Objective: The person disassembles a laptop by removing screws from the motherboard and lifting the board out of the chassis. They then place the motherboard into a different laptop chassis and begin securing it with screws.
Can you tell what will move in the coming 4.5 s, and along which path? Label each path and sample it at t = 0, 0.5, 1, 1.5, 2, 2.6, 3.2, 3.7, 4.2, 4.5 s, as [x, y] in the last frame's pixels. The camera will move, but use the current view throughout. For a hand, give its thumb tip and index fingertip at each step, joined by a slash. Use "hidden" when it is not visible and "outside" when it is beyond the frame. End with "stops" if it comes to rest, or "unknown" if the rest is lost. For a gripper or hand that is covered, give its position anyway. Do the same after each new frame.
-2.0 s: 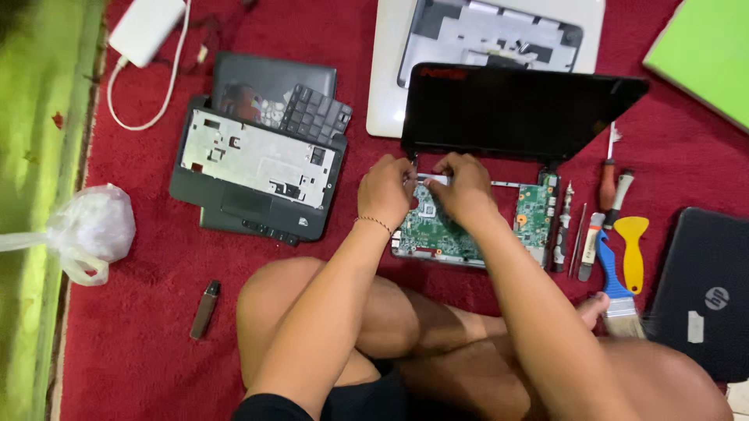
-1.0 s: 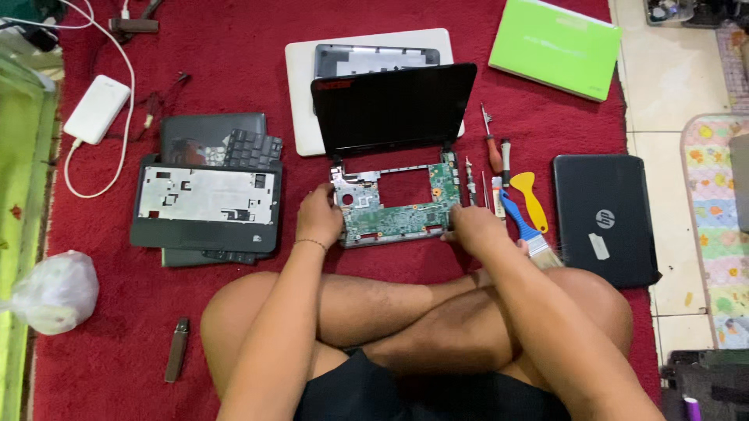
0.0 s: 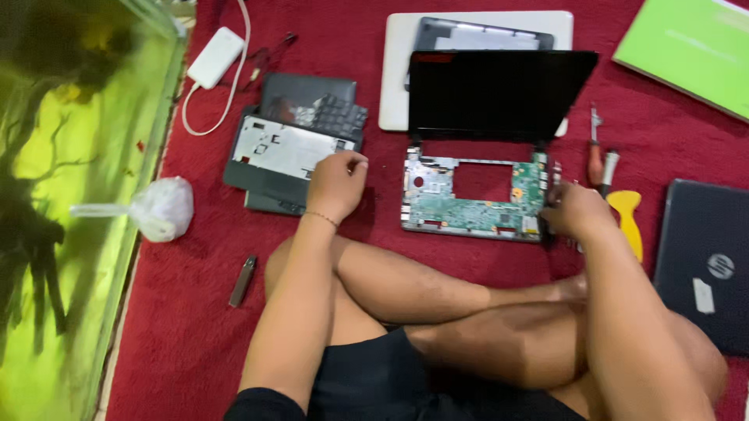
black and white precision screwdriver: [556, 191] [587, 161] [509, 158] [521, 151] [518, 151] [503, 155] [492, 157] [492, 159] [477, 158] [479, 156]
left hand: [361, 166]/[363, 164] [356, 188]/[361, 189] [367, 193]/[367, 194] [354, 198]/[357, 198] [369, 208]/[366, 207] [363, 192]/[361, 195] [357, 194]/[358, 201] [378, 194]/[382, 198] [425, 181]/[431, 170] [428, 182]/[432, 168]
right hand: [546, 213]/[556, 202] [601, 198]/[604, 186] [542, 187]/[542, 170] [555, 184]/[553, 165] [547, 177]/[551, 162] [531, 185]/[529, 172] [522, 182]/[521, 170] [518, 185]/[524, 169] [502, 179]/[512, 170] [503, 177]/[514, 169]

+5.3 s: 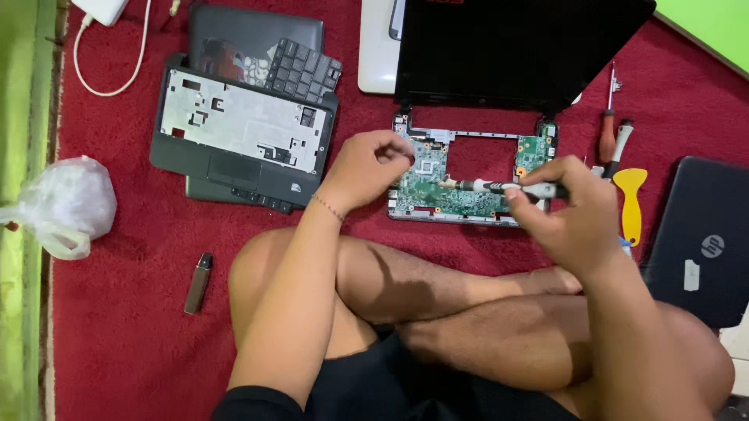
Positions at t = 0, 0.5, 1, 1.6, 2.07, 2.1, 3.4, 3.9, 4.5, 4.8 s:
black and white precision screwdriver: [506, 188] [465, 211] [462, 211] [427, 211] hidden hidden [410, 206] [418, 208] [427, 211] [457, 212]
left hand: [404, 164]/[416, 150] [402, 192]/[392, 178] [404, 198]/[398, 176] [404, 203]/[415, 188] [437, 235]/[447, 178] [439, 238]/[448, 180] [421, 225]/[427, 199] [418, 222]/[425, 203] [404, 217]/[417, 182] [385, 190]/[389, 163]
right hand: [510, 186]/[522, 178] [450, 212]/[456, 205] [446, 212]/[454, 204] [427, 223]/[443, 218] [429, 211]/[446, 203] [431, 210]/[448, 206] [422, 214]/[433, 202] [424, 214]/[442, 214] [429, 224]/[441, 210] [452, 224]/[459, 214]

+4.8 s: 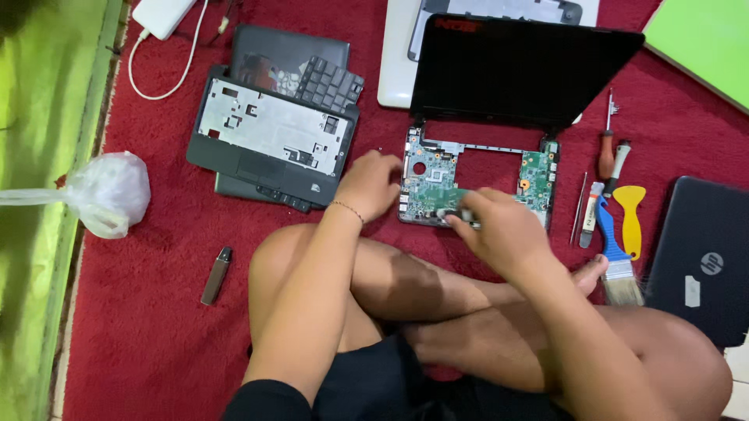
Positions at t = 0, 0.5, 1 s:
black and white precision screwdriver: [465, 216] [491, 262] [491, 262]
right hand: [460, 223]/[467, 215] [511, 239]/[517, 237] [549, 207]/[555, 194]

